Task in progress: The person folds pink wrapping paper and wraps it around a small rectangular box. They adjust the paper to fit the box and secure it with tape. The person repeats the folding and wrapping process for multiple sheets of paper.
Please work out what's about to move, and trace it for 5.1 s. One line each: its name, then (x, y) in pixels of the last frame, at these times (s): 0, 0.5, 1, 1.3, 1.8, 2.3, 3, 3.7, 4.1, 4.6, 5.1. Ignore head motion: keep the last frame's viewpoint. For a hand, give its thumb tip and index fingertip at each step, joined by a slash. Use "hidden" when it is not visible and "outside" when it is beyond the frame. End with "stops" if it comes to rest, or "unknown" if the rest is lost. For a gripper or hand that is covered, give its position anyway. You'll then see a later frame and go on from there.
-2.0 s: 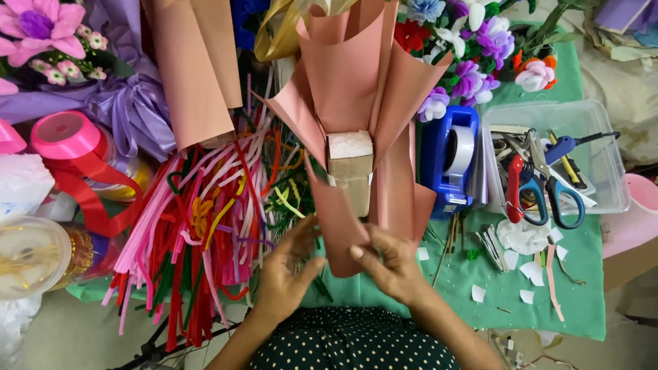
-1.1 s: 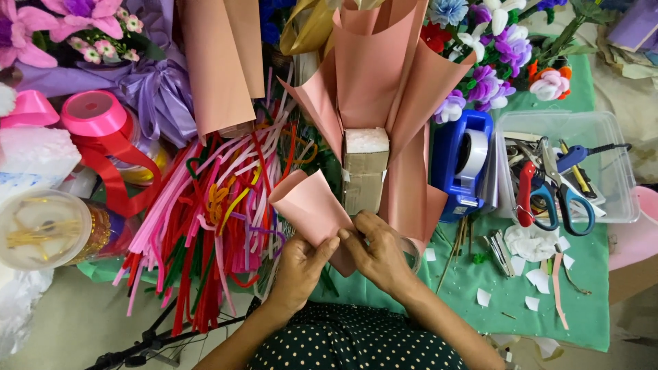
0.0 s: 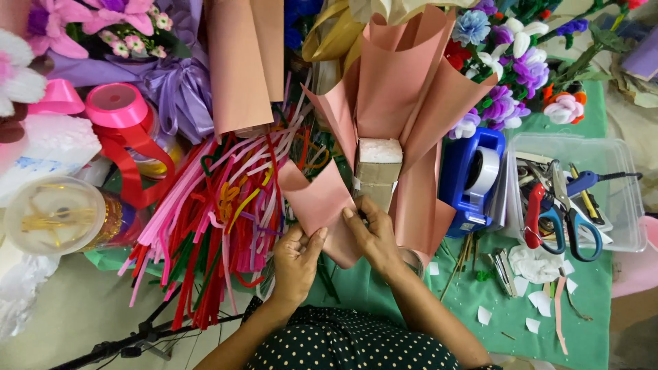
folded pink wrapping paper sheet: (323, 209) (302, 200) (303, 198) (303, 198) (320, 163) (328, 156) (314, 158) (317, 156) (321, 154) (330, 153) (327, 158)
left hand: (323, 232)/(324, 235) (307, 217)/(306, 206) (279, 208)/(291, 204) (320, 214)/(322, 226) (329, 179)/(331, 193) (349, 174)/(349, 195) (344, 181)/(347, 194) (360, 184)/(354, 184) (355, 180)/(355, 183) (350, 196)/(357, 179) (358, 197)/(358, 176)
right hand: (347, 209)/(360, 225) (343, 221)/(347, 227) (340, 217)/(343, 230) (342, 219)/(339, 223) (388, 176)/(409, 144) (374, 183)/(392, 146) (373, 186)/(394, 151) (374, 185)/(395, 151) (374, 184)/(394, 152) (381, 185)/(397, 159) (376, 191)/(389, 168)

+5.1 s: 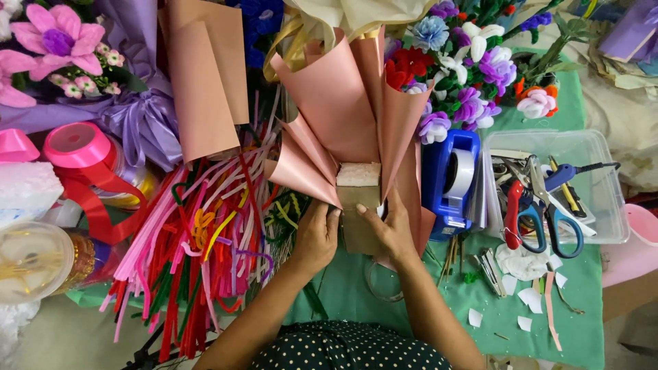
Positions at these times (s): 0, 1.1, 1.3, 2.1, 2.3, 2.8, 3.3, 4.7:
small cardboard box with pink paper cones attached: (358, 163) (350, 172) (349, 175) (346, 187) (344, 188) (351, 185) (346, 186) (308, 192)
folded pink wrapping paper sheet: (302, 175) (295, 189) (298, 191) (298, 194) (297, 196) (300, 194) (289, 204) (254, 201)
left hand: (337, 211)/(335, 189) (339, 215)/(328, 193) (342, 218)/(324, 201) (333, 235)/(331, 205) (335, 234)/(331, 215) (344, 231)/(335, 211) (338, 237)/(334, 235) (313, 243)/(313, 216)
right hand: (349, 207)/(361, 182) (345, 218)/(372, 181) (349, 223)/(371, 188) (348, 233)/(375, 189) (350, 235)/(378, 191) (351, 227)/(374, 186) (350, 236)/(359, 204) (399, 240)/(401, 219)

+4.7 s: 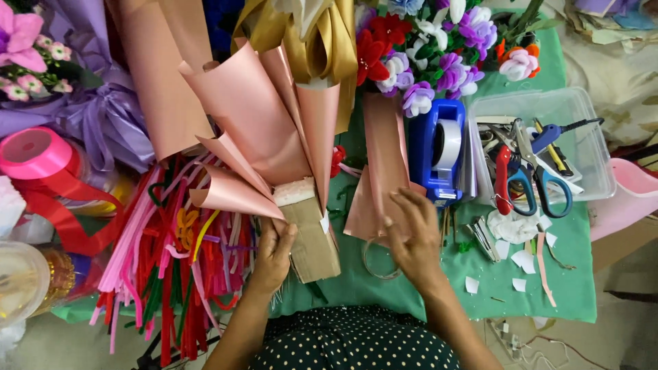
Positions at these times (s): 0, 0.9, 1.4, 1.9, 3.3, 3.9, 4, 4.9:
small cardboard box with pink paper cones attached: (291, 178) (322, 191) (264, 193) (140, 233) (290, 181) stops
folded pink wrapping paper sheet: (234, 193) (269, 196) (196, 249) (67, 321) (236, 201) (239, 199) (238, 198) (236, 204)
folded pink wrapping paper sheet: (164, 84) (164, 84) (164, 84) (164, 84) (371, 150) (357, 171) (355, 173) (347, 181)
left hand: (301, 230)/(299, 202) (323, 236)/(305, 206) (273, 262)/(268, 248) (187, 288)/(161, 258) (286, 234)/(273, 207) (286, 228)/(275, 203) (285, 227)/(274, 202) (286, 234)/(277, 212)
right hand: (388, 218)/(389, 195) (372, 216)/(368, 198) (319, 185)/(306, 182) (181, 138)/(171, 112) (378, 191)/(389, 170) (373, 220)/(402, 182) (365, 224)/(375, 186) (364, 214)/(361, 210)

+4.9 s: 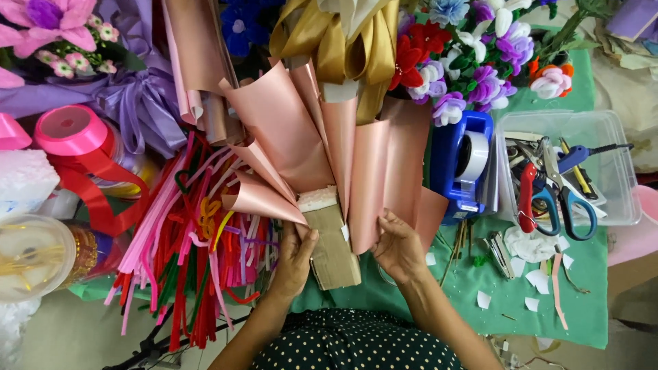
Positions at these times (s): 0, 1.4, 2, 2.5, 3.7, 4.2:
small cardboard box with pink paper cones attached: (314, 185) (313, 189) (322, 187) (328, 187) (336, 185) (333, 186)
folded pink wrapping paper sheet: (261, 198) (260, 210) (261, 210) (276, 210) (295, 219) (286, 207)
folded pink wrapping paper sheet: (370, 185) (365, 208) (389, 183) (402, 185) (398, 184) (394, 183)
left hand: (308, 232)/(300, 210) (311, 232)/(307, 217) (319, 237)/(307, 210) (323, 231)/(321, 219) (341, 237)/(328, 221) (334, 232)/(316, 205)
right hand: (383, 219)/(381, 215) (379, 221)/(373, 223) (371, 222)/(385, 234) (371, 219)/(367, 213) (352, 230)/(359, 201) (346, 230)/(354, 202)

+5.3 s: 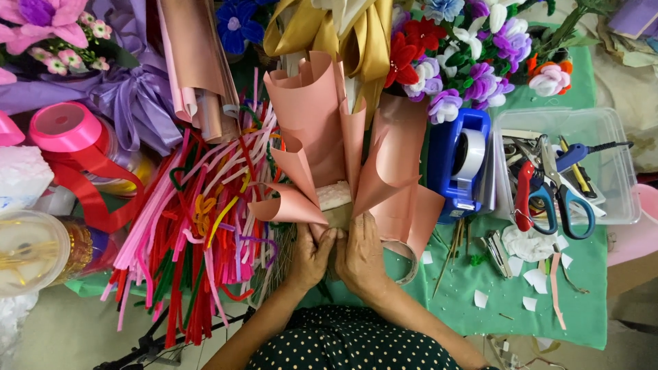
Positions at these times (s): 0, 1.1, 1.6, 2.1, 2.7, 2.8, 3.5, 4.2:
small cardboard box with pink paper cones attached: (330, 183) (306, 182) stops
folded pink wrapping paper sheet: (286, 207) (256, 186) (245, 197) (317, 190) (376, 159) (375, 152) (394, 191) (352, 184)
folded pink wrapping paper sheet: (380, 180) (365, 170) (430, 169) (358, 183) (415, 163) (408, 156) (397, 125) (398, 139)
left hand: (331, 232)/(315, 204) (291, 217)/(303, 239) (288, 248)/(279, 218) (360, 243)/(364, 262) (389, 228)/(376, 230) (378, 219)/(361, 174) (379, 198)/(380, 177) (363, 207)/(362, 203)
right hand: (341, 230)/(351, 205) (367, 212)/(364, 206) (424, 224)/(429, 242) (373, 242)/(369, 217) (411, 206)/(433, 173) (407, 195)/(428, 161) (421, 209)/(422, 202) (401, 192)/(404, 172)

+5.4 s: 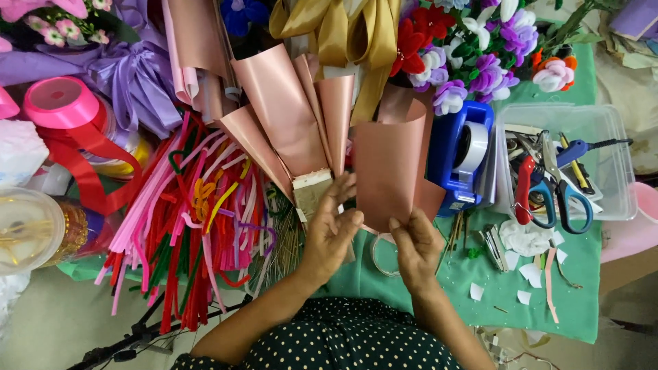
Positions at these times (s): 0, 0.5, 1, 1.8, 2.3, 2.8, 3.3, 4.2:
small cardboard box with pink paper cones attached: (308, 171) (308, 171) (308, 171) (308, 171) (308, 171) (318, 169) (336, 169) (338, 171)
folded pink wrapping paper sheet: (389, 172) (354, 186) (349, 195) (347, 188) (381, 150) (376, 150) (403, 164) (406, 173)
left hand: (361, 214)/(345, 173) (360, 208)/(358, 203) (357, 211)/(348, 211) (344, 194)/(342, 193) (305, 214)/(263, 193) (324, 219)/(296, 185) (335, 231)/(304, 194) (337, 234)/(303, 197)
right hand: (395, 221)/(392, 208) (377, 217)/(372, 215) (372, 217)/(374, 229) (366, 220)/(372, 234) (390, 186)/(392, 201) (355, 198)/(360, 215) (360, 213)/(356, 209) (360, 219)/(356, 205)

